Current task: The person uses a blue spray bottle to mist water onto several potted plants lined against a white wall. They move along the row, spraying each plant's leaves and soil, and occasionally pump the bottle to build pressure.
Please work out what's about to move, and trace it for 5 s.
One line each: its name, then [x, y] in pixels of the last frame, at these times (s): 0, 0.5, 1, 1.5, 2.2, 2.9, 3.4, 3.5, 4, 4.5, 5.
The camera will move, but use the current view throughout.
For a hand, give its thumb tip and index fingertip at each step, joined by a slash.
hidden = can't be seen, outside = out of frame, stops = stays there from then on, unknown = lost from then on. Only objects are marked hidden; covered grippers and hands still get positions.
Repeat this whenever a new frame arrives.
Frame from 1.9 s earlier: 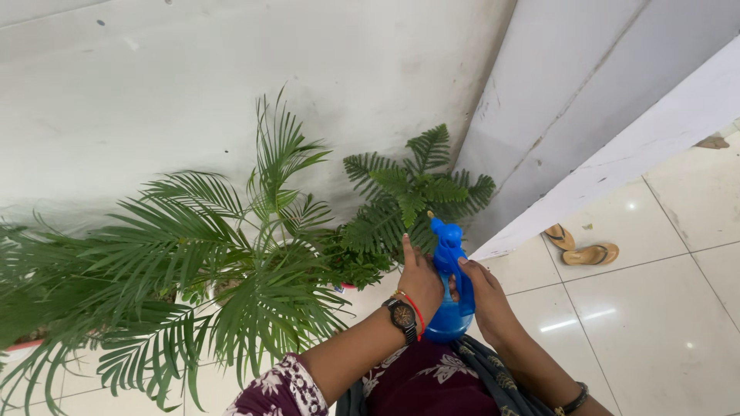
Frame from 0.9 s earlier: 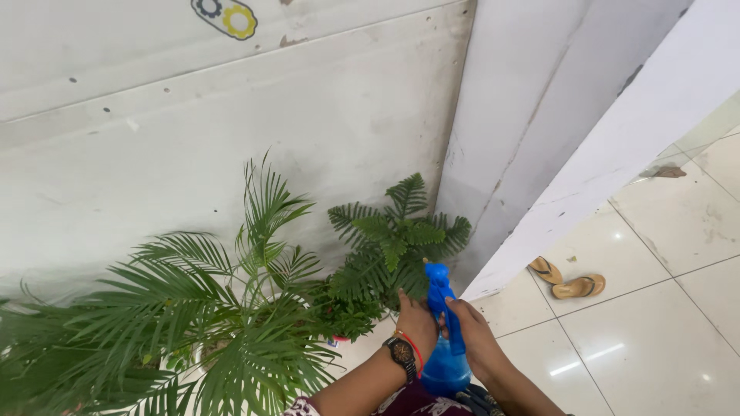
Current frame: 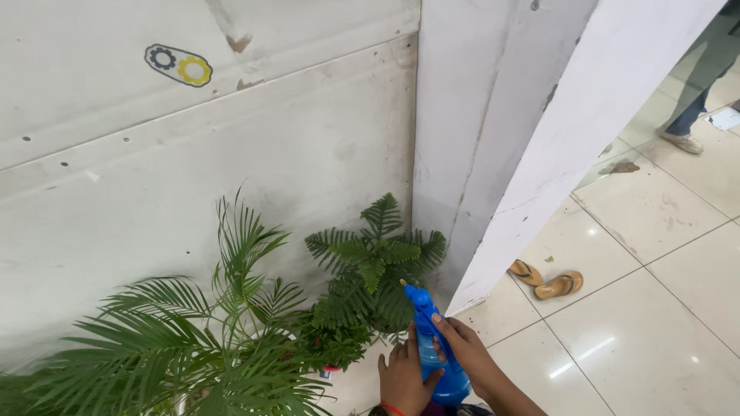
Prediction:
blue spray bottle: [435, 349] [417, 333] [416, 331] [415, 324] [410, 322] [422, 331] [420, 337] [413, 328] [416, 339] [362, 364] outside
left hand: [443, 376]/[406, 326] [425, 354]/[402, 312] [427, 342]/[406, 310] [422, 334]/[403, 310] [419, 336]/[400, 301] [435, 345]/[415, 301] [428, 351]/[412, 312] [423, 345]/[399, 303] outside/[388, 393] [359, 415]/[362, 415] outside
right hand: [437, 318]/[432, 335] [421, 343]/[426, 352] [418, 344]/[415, 317] [419, 324]/[415, 300] [437, 331]/[433, 308] [422, 339]/[414, 314] [421, 341]/[410, 317] [425, 340]/[430, 303] [435, 322]/[430, 333] [371, 350]/[378, 363] [335, 397]/[338, 410]

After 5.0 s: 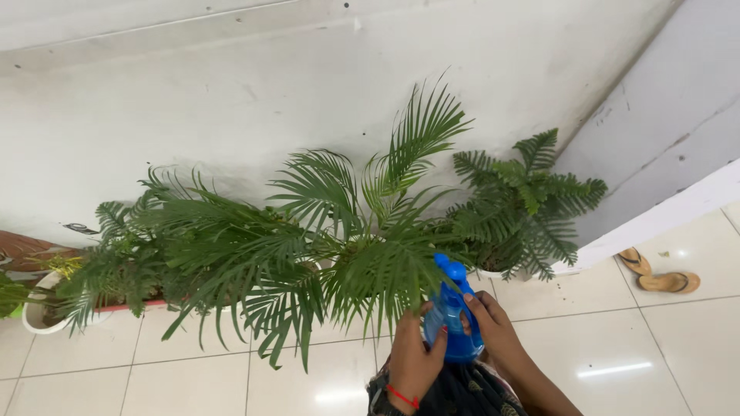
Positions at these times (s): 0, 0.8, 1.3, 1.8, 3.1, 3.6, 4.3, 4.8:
blue spray bottle: [454, 312] [438, 344] [441, 345] [412, 355] [283, 346] [249, 302] [227, 283] [187, 290]
left hand: [443, 329]/[424, 304] [431, 377]/[412, 326] [420, 357]/[416, 320] [390, 360]/[389, 328] [281, 354]/[274, 323] [253, 333]/[227, 296] [230, 312]/[210, 272] [189, 311]/[183, 266]
right hand: [467, 296]/[464, 308] [456, 343]/[445, 351] [459, 341]/[447, 352] [424, 352]/[419, 363] [278, 346]/[278, 351] [247, 295]/[246, 309] [230, 272]/[232, 284] [183, 283]/[187, 287]

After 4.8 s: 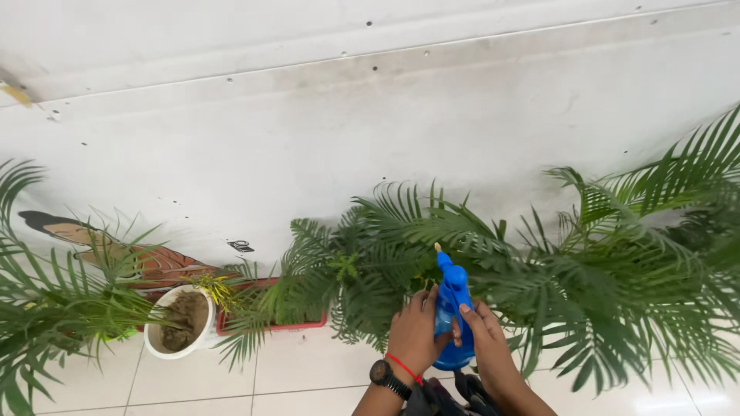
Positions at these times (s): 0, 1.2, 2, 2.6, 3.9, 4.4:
blue spray bottle: [453, 314] [371, 363] [386, 364] [450, 397] [675, 406] outside
left hand: [446, 339]/[433, 287] [369, 378]/[361, 334] [382, 377]/[378, 333] [436, 413]/[441, 360] outside/[659, 372] outside/[711, 360]
right hand: [464, 307]/[455, 311] [373, 345]/[375, 362] [394, 349]/[391, 367] [473, 405]/[461, 412] outside outside

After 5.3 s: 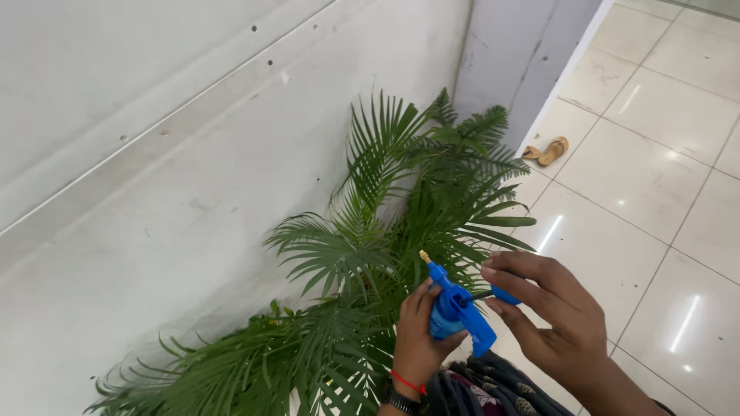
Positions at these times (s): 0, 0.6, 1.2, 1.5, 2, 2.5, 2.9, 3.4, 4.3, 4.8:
blue spray bottle: [453, 310] [428, 316] [403, 337] [404, 332] [428, 341] [433, 339] [445, 341] [460, 331] [531, 269] [531, 225]
left hand: [467, 335]/[439, 287] [447, 339]/[416, 295] [430, 348]/[397, 310] [421, 353]/[384, 315] [444, 363]/[397, 317] [446, 361]/[401, 315] [457, 362]/[416, 314] [475, 353]/[436, 306] [549, 279]/[511, 250] [551, 235]/[520, 207]
right hand: [493, 303]/[493, 273] [438, 311]/[423, 284] [409, 353]/[393, 334] [424, 348]/[435, 345] [445, 328]/[446, 351] [449, 331]/[449, 355] [458, 338]/[458, 358] [475, 328]/[471, 349] [539, 260]/[541, 279] [539, 220]/[538, 243]

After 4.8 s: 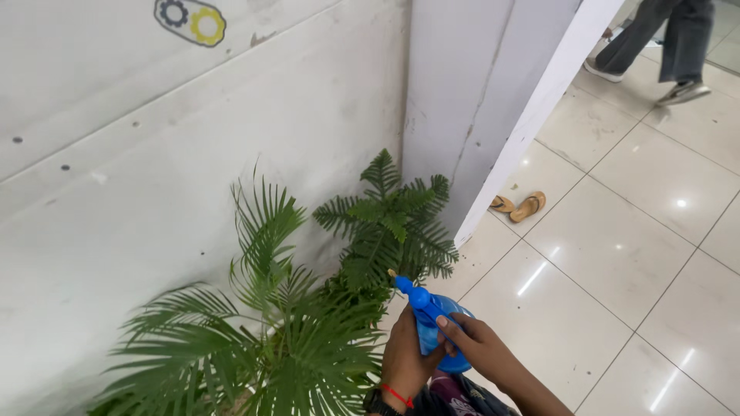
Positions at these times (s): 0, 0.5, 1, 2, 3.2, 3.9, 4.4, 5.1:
blue spray bottle: [432, 325] [428, 289] [442, 281] [485, 266] [481, 265] [494, 254] [494, 265] [481, 262]
left hand: [447, 345]/[424, 302] [440, 304]/[417, 266] [457, 296]/[415, 263] [499, 292]/[458, 263] [494, 281]/[452, 255] [504, 272]/[467, 243] [499, 282]/[461, 252] [481, 283]/[452, 258]
right hand: [443, 320]/[442, 343] [435, 282]/[432, 303] [440, 258]/[444, 282] [482, 246]/[484, 264] [494, 253]/[495, 271] [514, 245]/[508, 266] [502, 251]/[498, 268] [493, 252]/[492, 268]

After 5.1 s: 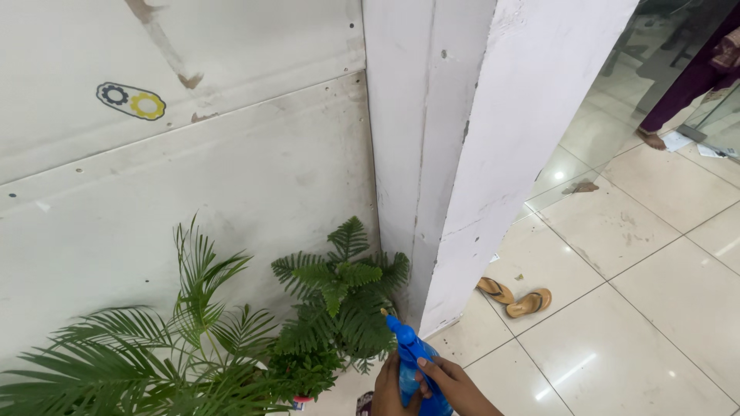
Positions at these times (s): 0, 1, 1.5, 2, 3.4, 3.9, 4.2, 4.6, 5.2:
blue spray bottle: [416, 367] outside outside outside outside outside outside outside outside
left hand: [419, 390]/[394, 353] outside/[346, 399] outside outside outside outside outside outside outside
right hand: [421, 362]/[420, 378] outside outside outside outside outside outside outside outside

